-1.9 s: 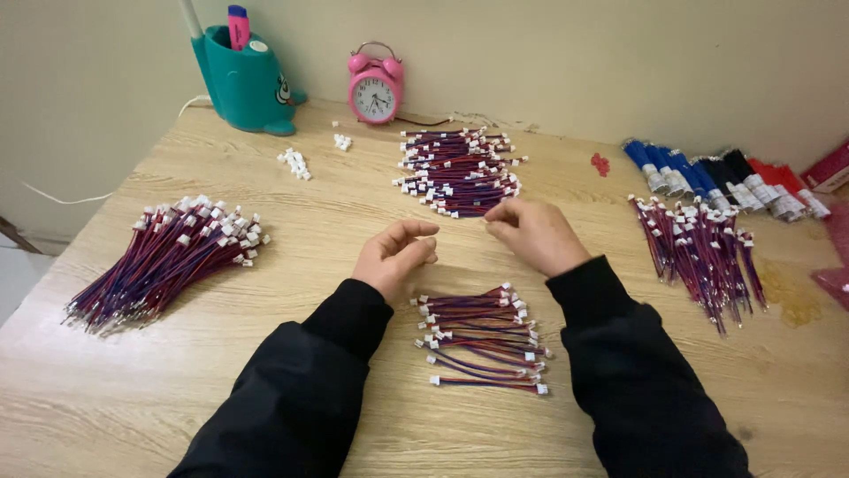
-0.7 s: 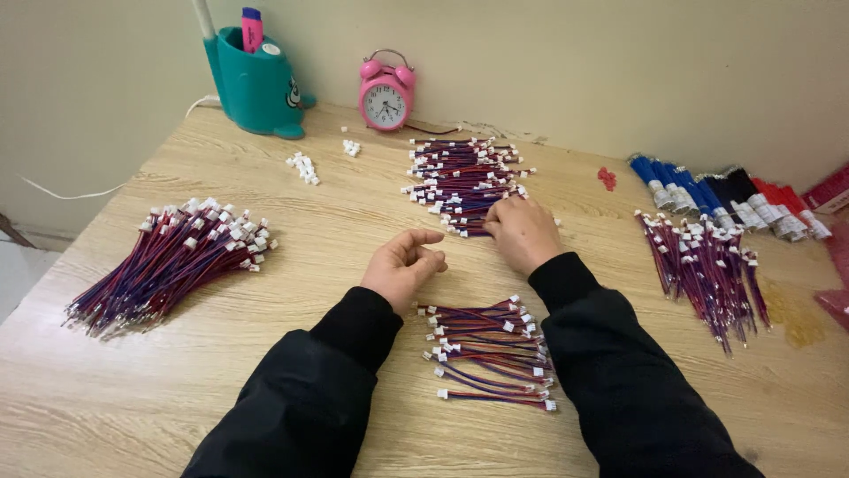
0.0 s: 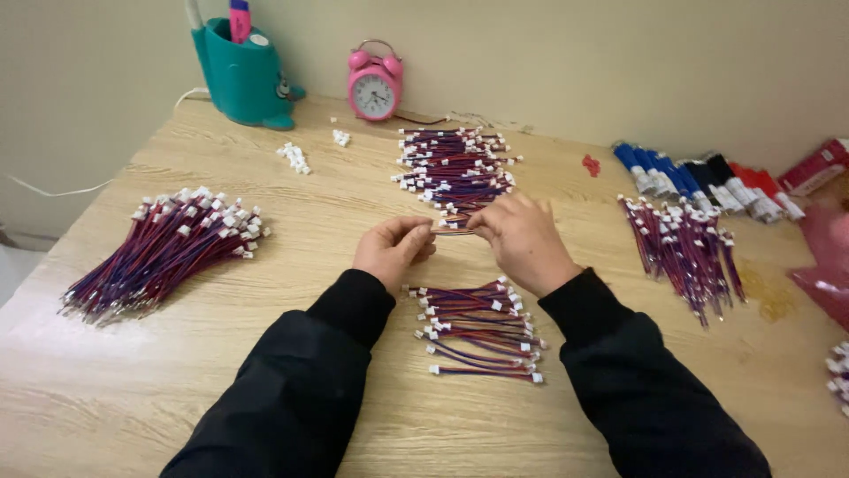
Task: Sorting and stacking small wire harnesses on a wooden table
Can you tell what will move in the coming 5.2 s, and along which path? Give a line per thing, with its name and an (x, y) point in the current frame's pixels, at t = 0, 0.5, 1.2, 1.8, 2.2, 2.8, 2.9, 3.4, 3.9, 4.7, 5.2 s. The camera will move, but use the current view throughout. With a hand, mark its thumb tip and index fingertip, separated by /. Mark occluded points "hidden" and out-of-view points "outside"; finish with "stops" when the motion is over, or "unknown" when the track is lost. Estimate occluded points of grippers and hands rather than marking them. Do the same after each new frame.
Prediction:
red and blue wire harness with white plugs: (455, 232) (476, 245) (475, 245) (471, 253) stops
left hand: (428, 229)/(430, 222) (444, 246)/(445, 238) (428, 243)/(428, 231) (429, 244)/(430, 233) (432, 244)/(433, 234) stops
right hand: (473, 231)/(471, 227) (503, 244)/(498, 241) (604, 262)/(602, 254) (554, 266)/(562, 267) (572, 245)/(576, 248) (568, 268)/(570, 266) (565, 271)/(569, 269) (564, 275)/(568, 275) (568, 256)/(570, 254) (544, 234)/(548, 236) (514, 258)/(505, 246)

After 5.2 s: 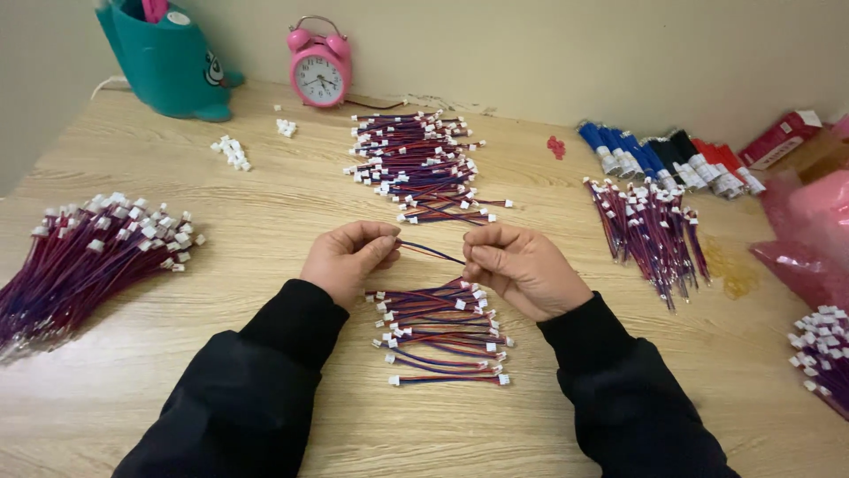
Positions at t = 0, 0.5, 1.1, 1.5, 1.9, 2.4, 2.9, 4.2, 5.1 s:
red and blue wire harness with white plugs: (431, 251) (431, 247) (406, 236) (406, 227) (414, 231) (423, 237) (419, 243) (417, 246) (384, 346)
left hand: (393, 241)/(395, 230) (393, 239)/(393, 221) (391, 233)/(390, 221) (389, 229)/(379, 207) (393, 231)/(378, 206) (397, 239)/(383, 209) (397, 243)/(386, 212) (404, 247)/(401, 219) (397, 251)/(400, 231)
right hand: (475, 253)/(465, 240) (474, 239)/(470, 223) (418, 230)/(420, 220) (414, 240)/(417, 218) (407, 237)/(403, 227) (405, 241)/(405, 229) (403, 246)/(400, 237) (413, 251)/(404, 238) (446, 216)/(450, 212)

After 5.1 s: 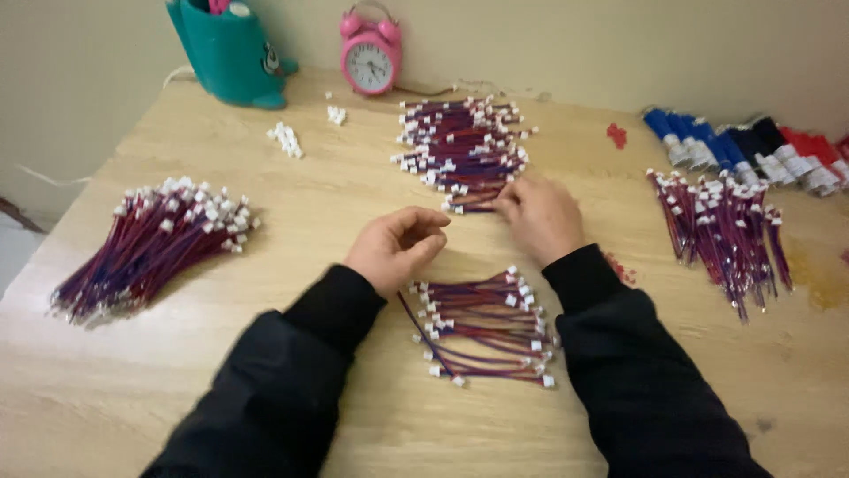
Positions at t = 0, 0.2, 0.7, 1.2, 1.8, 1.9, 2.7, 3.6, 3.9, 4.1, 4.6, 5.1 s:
red and blue wire harness with white plugs: (426, 337) (433, 350) (435, 340) (472, 371) stops
red and blue wire harness with white plugs: (488, 207) (494, 200) (542, 230) (567, 264) (503, 213) (502, 215) (502, 225) (471, 218) (470, 219) (470, 215) (477, 216) (479, 217)
left hand: (442, 243)/(446, 223) (429, 319)/(431, 301) (430, 346)/(433, 341) (488, 249)/(490, 221) (460, 216)/(460, 208) (459, 219)/(459, 209) (461, 220)/(462, 211) (458, 218)/(459, 208) (460, 219)/(460, 209) (459, 218)/(460, 203) (457, 214)/(454, 191) (461, 218)/(458, 191)
right hand: (494, 208)/(498, 204) (515, 201)/(521, 199) (554, 235)/(547, 232) (564, 263)/(558, 257) (608, 227)/(609, 222) (598, 243)/(600, 237) (577, 248)/(582, 245) (486, 214)/(483, 209) (479, 223)/(481, 211) (475, 222)/(483, 204) (471, 218)/(468, 204) (467, 216)/(467, 205)

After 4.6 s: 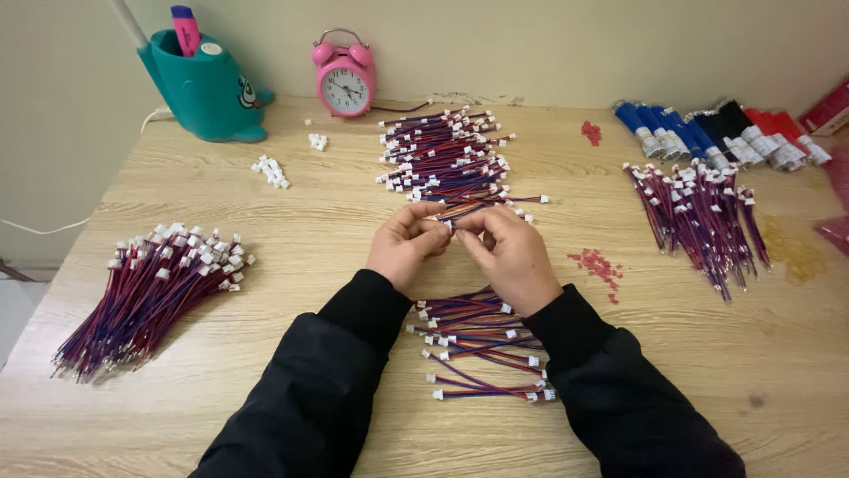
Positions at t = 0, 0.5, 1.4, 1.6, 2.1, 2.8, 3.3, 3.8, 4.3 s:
red and blue wire harness with white plugs: (467, 231) (469, 232) (468, 240) (470, 239) (475, 239) (474, 287) stops
red and blue wire harness with white plugs: hidden hidden hidden hidden hidden (470, 221) (472, 215) (484, 232) (481, 234)
left hand: (448, 230)/(442, 207) (452, 233)/(446, 207) (453, 241)/(444, 205) (451, 240)/(446, 205) (458, 239)/(453, 206) (431, 228)/(430, 201) (434, 229)/(434, 203) (447, 231)/(448, 225) (444, 232)/(445, 223)
right hand: (461, 235)/(457, 222) (457, 234)/(456, 223) (451, 241)/(449, 235) (452, 241)/(450, 235) (465, 244)/(460, 234) (482, 230)/(478, 225) (482, 214)/(484, 211) (510, 215)/(509, 210) (579, 262)/(575, 257)

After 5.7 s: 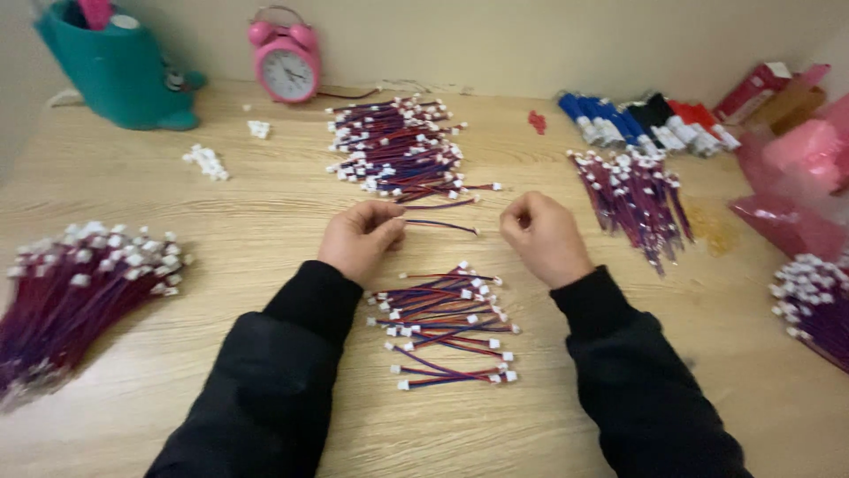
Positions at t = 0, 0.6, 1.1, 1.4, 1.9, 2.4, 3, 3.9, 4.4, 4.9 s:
red and blue wire harness with white plugs: (439, 223) (407, 211) (415, 209) (415, 207) (416, 207) (415, 207) (415, 208) (454, 305) hidden hidden
red and blue wire harness with white plugs: (439, 204) (439, 204) (439, 204) (439, 204) (439, 204) (439, 204) (439, 204) (439, 204) (396, 210) (437, 220)
left hand: (405, 223)/(402, 213) (405, 220)/(403, 210) (399, 219)/(393, 201) (404, 225)/(398, 203) (403, 225)/(398, 203) (402, 225)/(395, 200) (401, 227)/(396, 199) (381, 210)/(377, 189) (390, 213)/(384, 194) (391, 213)/(391, 206)
right hand: (505, 220)/(511, 217) (416, 229)/(411, 210) (416, 221)/(410, 211) (413, 226)/(404, 216) (411, 227)/(406, 217) (408, 226)/(404, 217) (417, 228)/(404, 220) (436, 223)/(434, 217) (423, 214)/(426, 208) (547, 222)/(548, 218)

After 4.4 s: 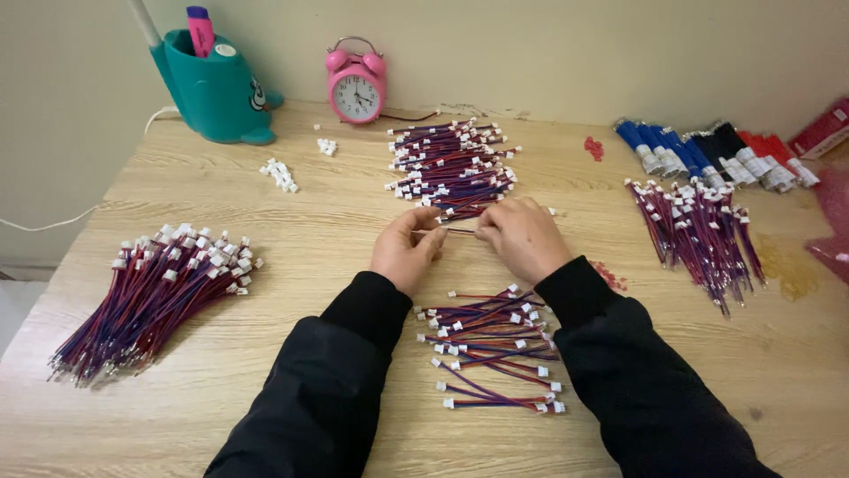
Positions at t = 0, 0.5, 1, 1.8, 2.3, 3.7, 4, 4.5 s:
red and blue wire harness with white plugs: (460, 231) (490, 242) (493, 243) (490, 243) (469, 239) (472, 229) (476, 236) (481, 240)
left hand: (444, 231)/(439, 212) (446, 231)/(446, 225) (449, 233)/(448, 227) (450, 234)/(449, 227) (445, 233)/(449, 224) (452, 233)/(445, 213) (452, 239)/(445, 215) (460, 242)/(457, 218)
right hand: (477, 235)/(480, 228) (604, 251)/(605, 247) (575, 283)/(575, 275) (555, 284)/(561, 285) (489, 245)/(490, 223) (458, 241)/(457, 233) (461, 243)/(458, 237) (472, 245)/(463, 236)

